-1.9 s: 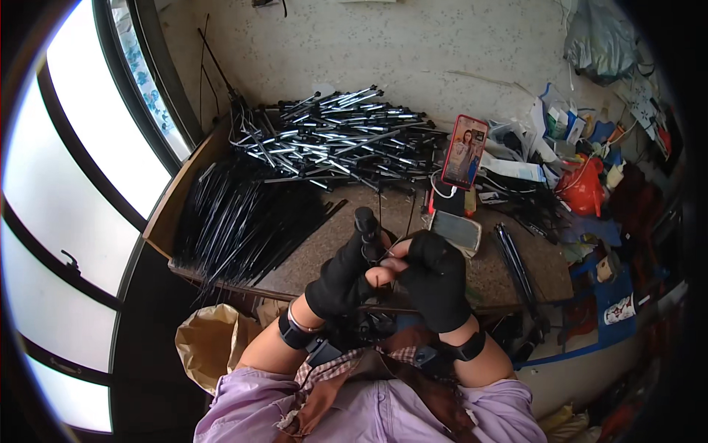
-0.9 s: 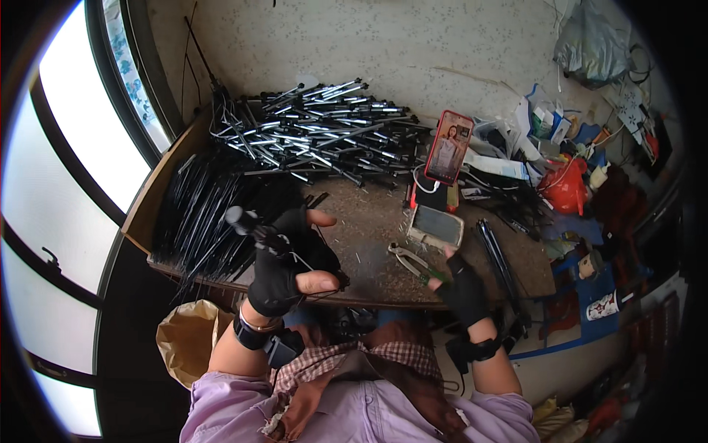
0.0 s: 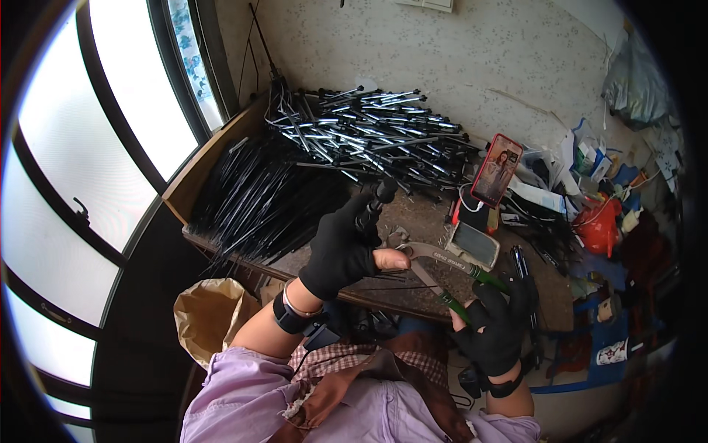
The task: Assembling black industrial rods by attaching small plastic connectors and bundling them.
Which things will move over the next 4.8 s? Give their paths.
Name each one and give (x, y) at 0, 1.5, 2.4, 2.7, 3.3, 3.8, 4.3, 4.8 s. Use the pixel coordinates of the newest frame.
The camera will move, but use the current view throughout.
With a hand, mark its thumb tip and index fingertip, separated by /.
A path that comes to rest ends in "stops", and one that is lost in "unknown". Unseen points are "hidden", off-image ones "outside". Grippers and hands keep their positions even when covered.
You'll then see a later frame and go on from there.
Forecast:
black folded umbrella frame: (371, 217) (393, 232) (396, 229) (391, 230) (346, 228) (409, 283) (574, 269) (537, 306)
green-handled pliers: (445, 277) (440, 287) (417, 298) (430, 294) (447, 269) (447, 279) stops
left hand: (407, 269)/(381, 199) (410, 289)/(406, 234) (423, 274)/(408, 236) (423, 266)/(412, 234) (392, 242)/(390, 225) (447, 345)/(464, 310) (367, 303)/(369, 290) (341, 279)/(349, 260)
right hand: (458, 315)/(475, 308) (422, 318)/(430, 293) (413, 331)/(405, 316) (406, 313)/(411, 302) (448, 287)/(464, 279) (451, 290)/(433, 281) (571, 289)/(586, 266) (537, 339)/(540, 333)

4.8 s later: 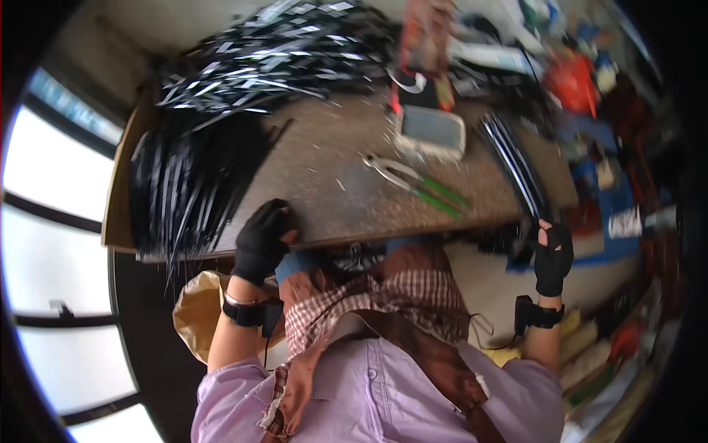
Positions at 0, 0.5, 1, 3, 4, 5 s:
left hand: (290, 232)/(288, 208) (285, 241)/(278, 210) (314, 245)/(310, 203) (294, 243)/(283, 192) (319, 248)/(303, 200) (274, 193)/(250, 170)
right hand: (542, 228)/(543, 218) (430, 373)/(432, 370) (400, 401)/(401, 400) outside (502, 336)/(506, 330) (527, 298)/(528, 292)

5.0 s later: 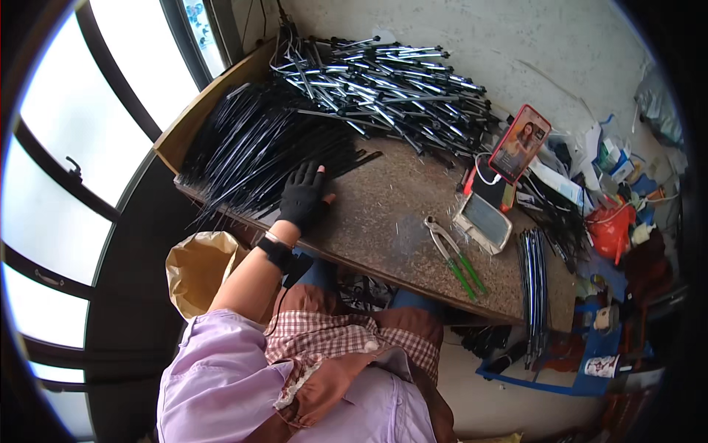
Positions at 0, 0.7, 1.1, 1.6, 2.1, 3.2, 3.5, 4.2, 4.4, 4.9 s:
black folded umbrella frame: (539, 290) (532, 267) (536, 278) (541, 286) stops
black folded umbrella frame: (528, 293) (513, 262) (518, 271) (526, 285) stops
green-handled pliers: (454, 256) (454, 256) (454, 256) (447, 250) (460, 246) (467, 260) stops
bunch of thin black ribs: hidden (328, 193) (328, 190) (334, 177) (361, 112) (440, 222) (435, 191) (410, 244) (398, 244) (400, 245)
left hand: (336, 201)/(327, 171) (324, 205)/(320, 192) (321, 201)/(318, 192) (330, 185)/(335, 172) (376, 136)/(373, 111) (255, 152)/(251, 152) (414, 205)/(416, 161) (387, 329)/(383, 332) (387, 309)/(385, 322) (388, 275)/(392, 270)
right hand: (487, 398)/(491, 394) (494, 290)/(502, 293) (517, 320)/(528, 307) (458, 272)/(457, 258) (462, 273)/(465, 252) (493, 204)/(484, 202) (459, 176)/(466, 153) (447, 197)/(466, 183) (420, 290)/(426, 295) (417, 311)/(417, 316)

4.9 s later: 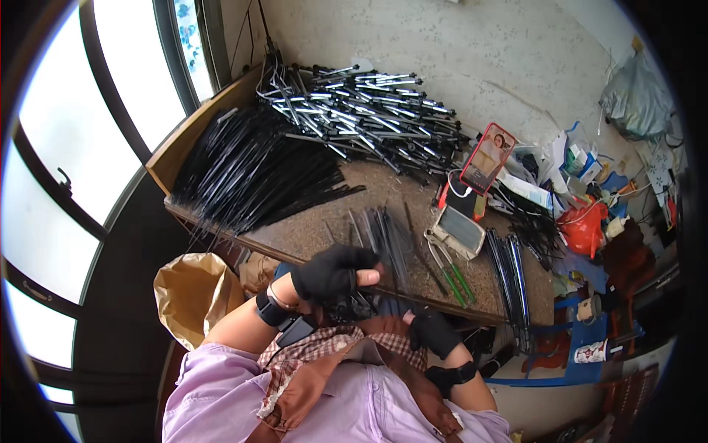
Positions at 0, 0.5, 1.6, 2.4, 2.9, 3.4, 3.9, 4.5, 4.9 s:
bunch of thin black ribs: (385, 255) (391, 214) (376, 241) (400, 247) (417, 256) (383, 239) (383, 251) (385, 244) (387, 244)
left hand: (378, 278)/(380, 275) (401, 187)/(409, 195) (392, 257)/(399, 243) (383, 263)/(393, 250) (365, 249)/(374, 243) (396, 253)/(408, 241) (392, 264)/(402, 253) (407, 252)/(413, 249) (409, 241)/(414, 240)
right hand: (404, 315)/(405, 321) (405, 314)/(403, 312) (423, 213)/(415, 215) (405, 278)/(401, 282) (418, 289)/(417, 292) (407, 246)/(416, 221) (390, 250)/(387, 222) (464, 233)/(463, 231) (437, 235)/(435, 228)

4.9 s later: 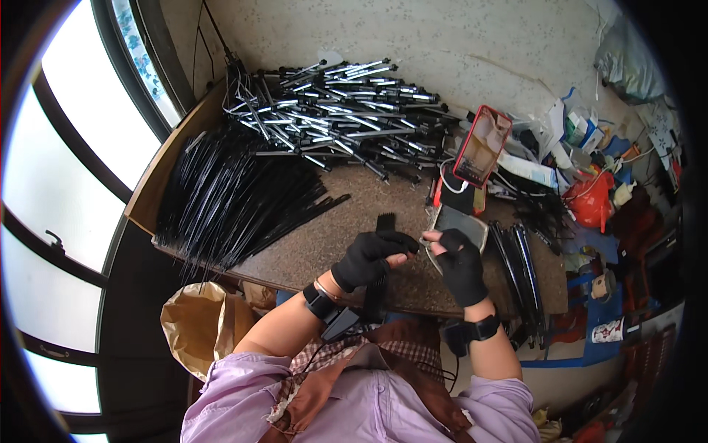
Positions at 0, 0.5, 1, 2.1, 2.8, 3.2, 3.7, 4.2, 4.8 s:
bunch of thin black ribs: (379, 264) (381, 261) (380, 266) (370, 297) (354, 308) (353, 307) (352, 311) (324, 296) (473, 251)
thin binding wire: (426, 241) (410, 255) (384, 256) (379, 330) (306, 377) (300, 378) (300, 372) (270, 278) (511, 228)
left hand: (403, 258)/(409, 254) (403, 269)/(411, 259) (394, 282)/(405, 273) (377, 340)/(389, 308) (359, 328)/(369, 316) (356, 323)/(372, 320) (354, 325)/(366, 317) (360, 317)/(369, 308) (387, 197)/(387, 170)
right hand: (435, 243)/(432, 237) (419, 259)/(412, 247) (400, 267)/(388, 251) (407, 258)/(400, 250) (433, 264)/(432, 261) (397, 293)/(397, 293) (415, 290)/(415, 287) (385, 305)/(382, 293) (522, 249)/(490, 223)

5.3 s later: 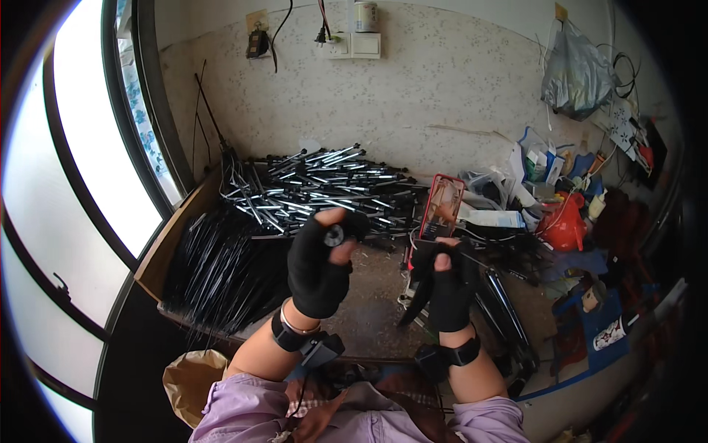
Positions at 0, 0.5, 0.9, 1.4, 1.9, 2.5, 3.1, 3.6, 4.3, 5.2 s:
green-handled pliers: (414, 310) (414, 310) (414, 310) (414, 310) (414, 310) (414, 310) (414, 310) (414, 310) (414, 310) (375, 344)
bunch of thin black ribs: (426, 282) (412, 321) (392, 331) (387, 323) (391, 305) (374, 316) (375, 307) (363, 330) (336, 357) (311, 320)
metal shaft with black connector: (334, 237) (349, 326) (368, 339) (365, 323) (380, 298) (375, 289) (375, 273) (362, 292) (331, 349) (308, 313)
thin binding wire: (456, 253) (433, 293) (398, 311) (395, 303) (422, 278) (405, 265) (399, 260) (388, 284) (348, 357) (325, 320)
left hand: (358, 247)/(350, 217) (352, 301)/(361, 262) (360, 322)/(365, 294) (372, 329)/(367, 291) (385, 310)/(389, 272) (365, 286)/(379, 254) (372, 280)/(374, 249) (368, 309)/(366, 262) (362, 358)/(343, 349) (335, 328)/(318, 315)
right hand: (443, 258)/(437, 244) (436, 310)/(420, 269) (397, 321)/(401, 286) (386, 320)/(395, 277) (398, 298)/(399, 267) (392, 295)/(392, 247) (384, 283)/(390, 261) (375, 304)/(382, 298) (360, 367)/(364, 344) (409, 368)/(415, 354)

